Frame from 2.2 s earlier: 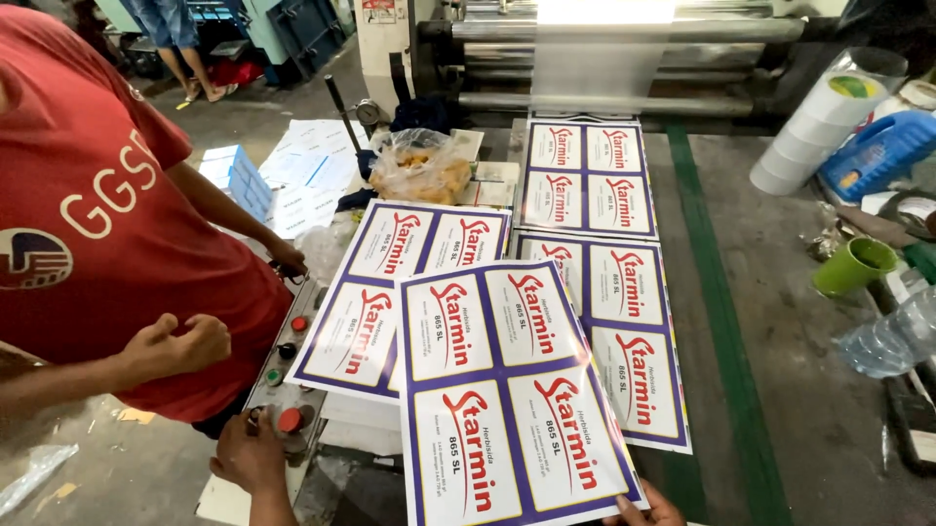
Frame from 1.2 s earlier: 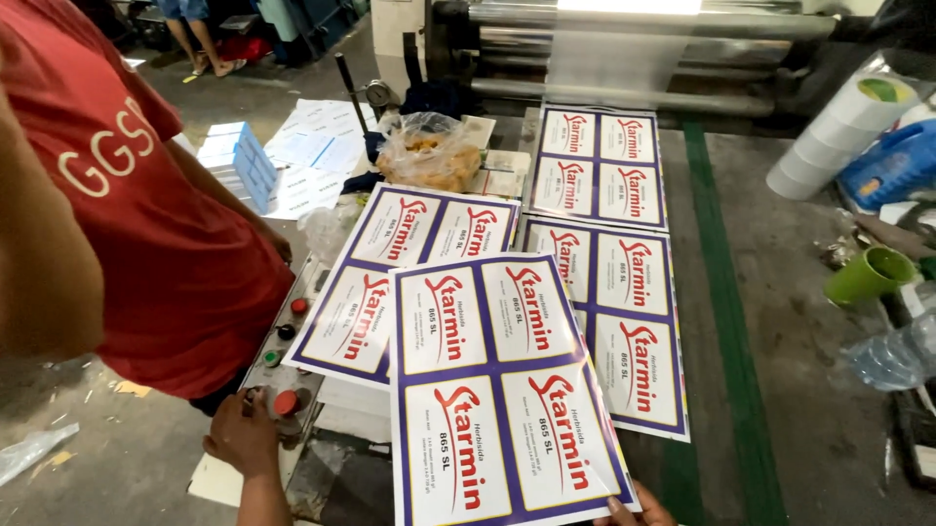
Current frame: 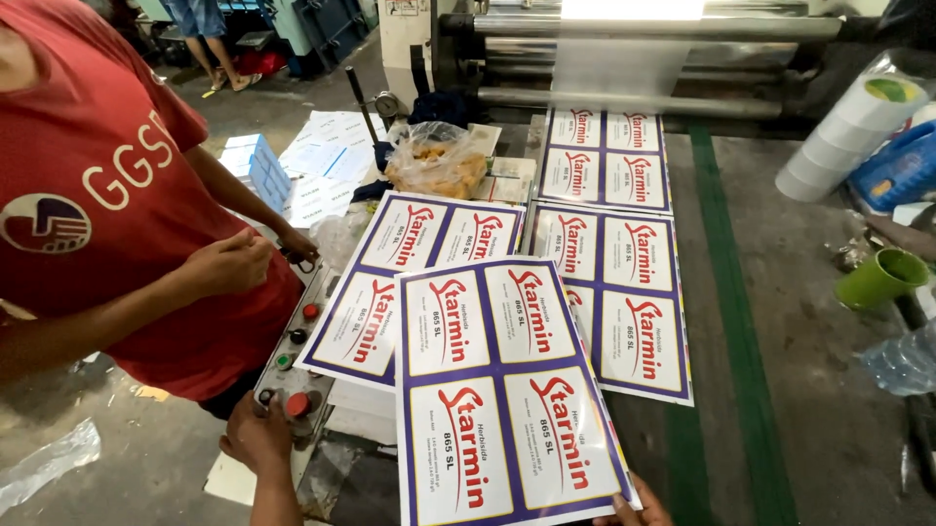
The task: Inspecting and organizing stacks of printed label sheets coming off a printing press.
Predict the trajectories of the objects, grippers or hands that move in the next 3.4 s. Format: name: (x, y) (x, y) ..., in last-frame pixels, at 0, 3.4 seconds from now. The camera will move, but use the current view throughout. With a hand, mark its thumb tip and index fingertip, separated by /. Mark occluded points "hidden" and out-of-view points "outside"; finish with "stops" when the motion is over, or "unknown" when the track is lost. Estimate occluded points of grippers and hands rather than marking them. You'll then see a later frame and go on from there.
Starmin label sheet: (502, 380) (600, 393)
right hand: (617, 489)/(614, 471) outside/(705, 524)

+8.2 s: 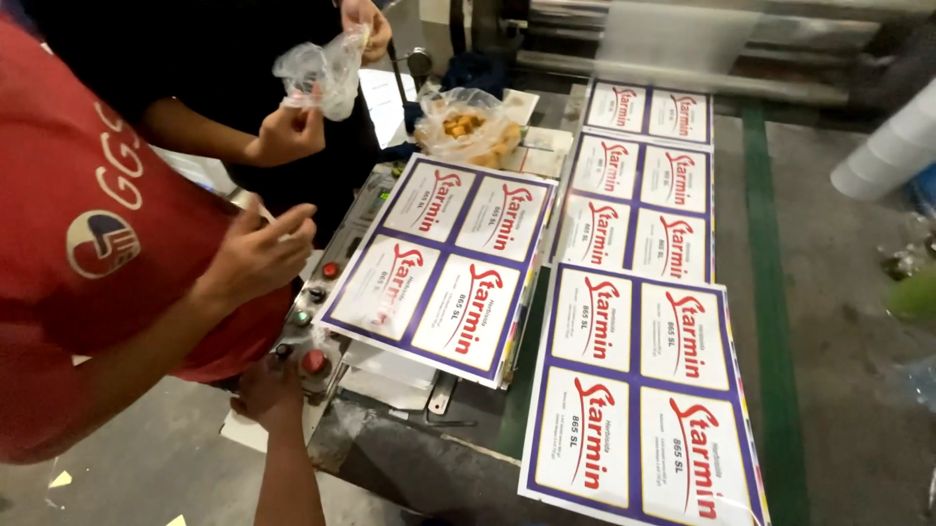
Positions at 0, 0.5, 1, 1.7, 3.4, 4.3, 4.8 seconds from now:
Starmin label sheet: hidden hidden (615, 364) (621, 323) (660, 251) stops
Starmin label sheet: (443, 260) (443, 260) (443, 260) (435, 256) (480, 316) hidden hidden
Starmin label sheet: hidden hidden hidden hidden (412, 227) (432, 265) (422, 272)
left hand: (295, 358)/(276, 354) (288, 352)/(278, 351) (285, 358)/(269, 359) (460, 381)/(438, 339) (551, 439)/(554, 424) (427, 384)/(431, 364) (439, 349)/(433, 354)

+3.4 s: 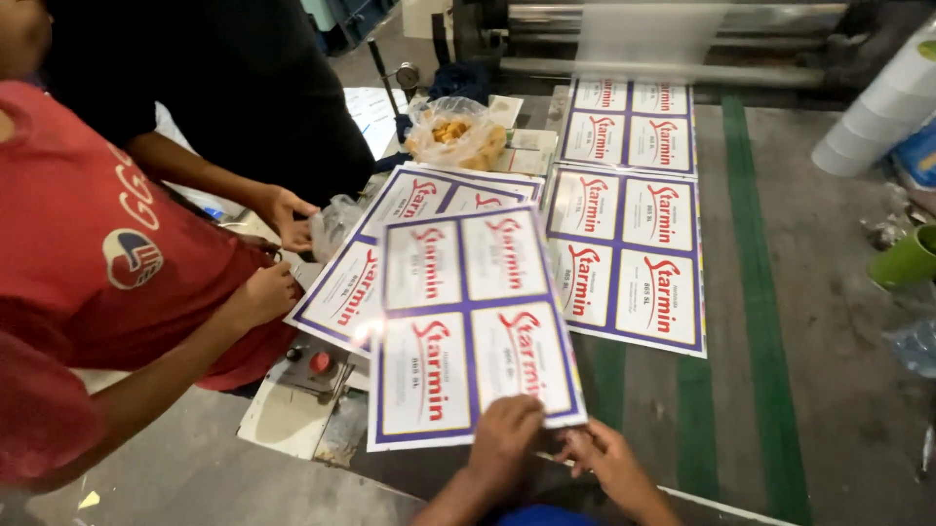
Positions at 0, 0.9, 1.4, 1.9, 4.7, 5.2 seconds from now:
Starmin label sheet: (468, 319) hidden hidden (608, 380) (599, 221) (599, 221)
Starmin label sheet: (395, 234) (416, 269) (404, 274) (435, 288) hidden hidden
left hand: (535, 431)/(537, 415) (417, 385)/(420, 366) (423, 348)/(419, 353) (418, 354)/(423, 352) (288, 367)/(274, 372) (285, 368)/(274, 368)

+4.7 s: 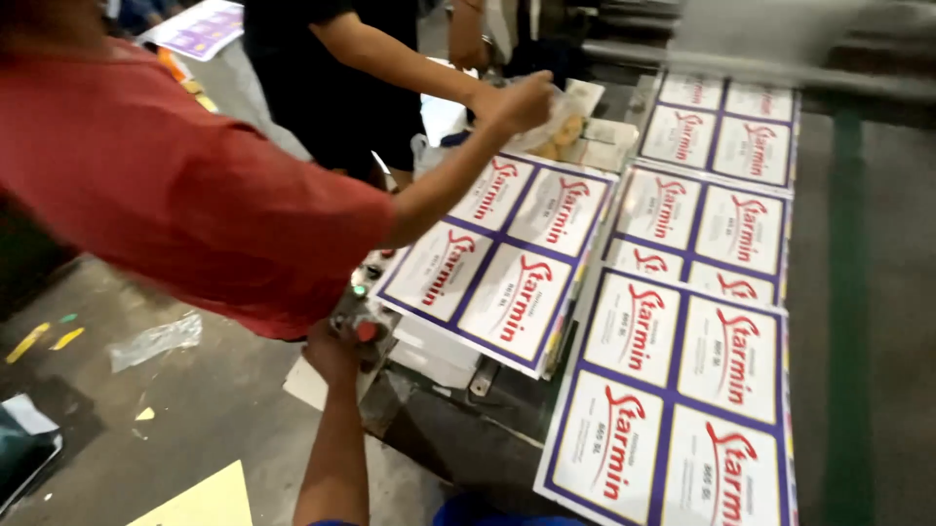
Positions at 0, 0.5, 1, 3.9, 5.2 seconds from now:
Starmin label sheet: hidden hidden (665, 397) (744, 168) (744, 168)
Starmin label sheet: (497, 253) (497, 253) (497, 253) (522, 298) (710, 373)
left hand: (347, 328)/(334, 330) (344, 328)/(334, 326) (347, 327)/(334, 324) (462, 276)/(461, 282) (490, 359)/(492, 344)

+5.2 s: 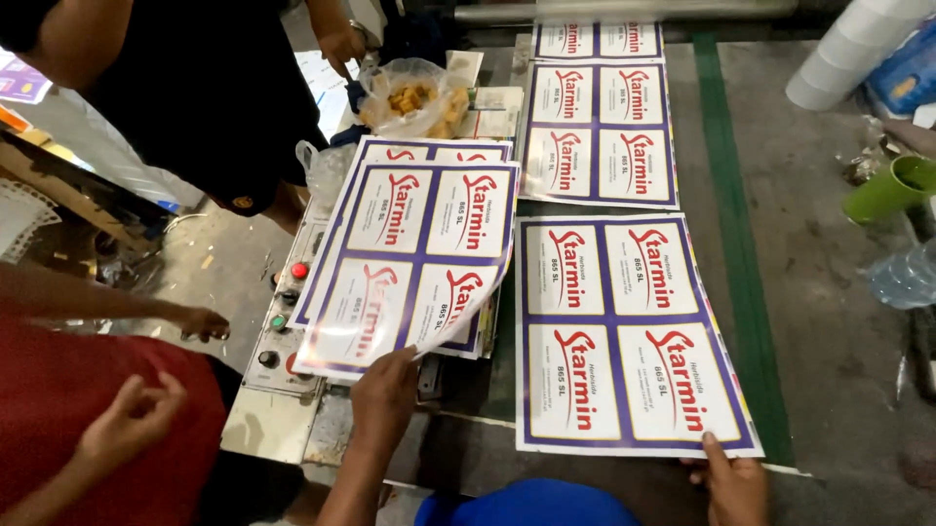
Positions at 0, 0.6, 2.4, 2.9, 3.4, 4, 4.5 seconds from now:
Starmin label sheet: (622, 327) (605, 280) (585, 165) stops
Starmin label sheet: (412, 264) (415, 277) (580, 315) (594, 332) (439, 235) (177, 262) (364, 287)
Starmin label sheet: hidden hidden hidden hidden (634, 306) (622, 286) (599, 258)
left hand: (417, 364)/(415, 349) (428, 358)/(426, 352) (636, 448)/(620, 397) (607, 432)/(605, 420) (319, 282)/(327, 280) (53, 368)/(41, 364) (377, 348)/(373, 328)
right hand: (708, 434)/(705, 426) (667, 376)/(656, 378) unknown

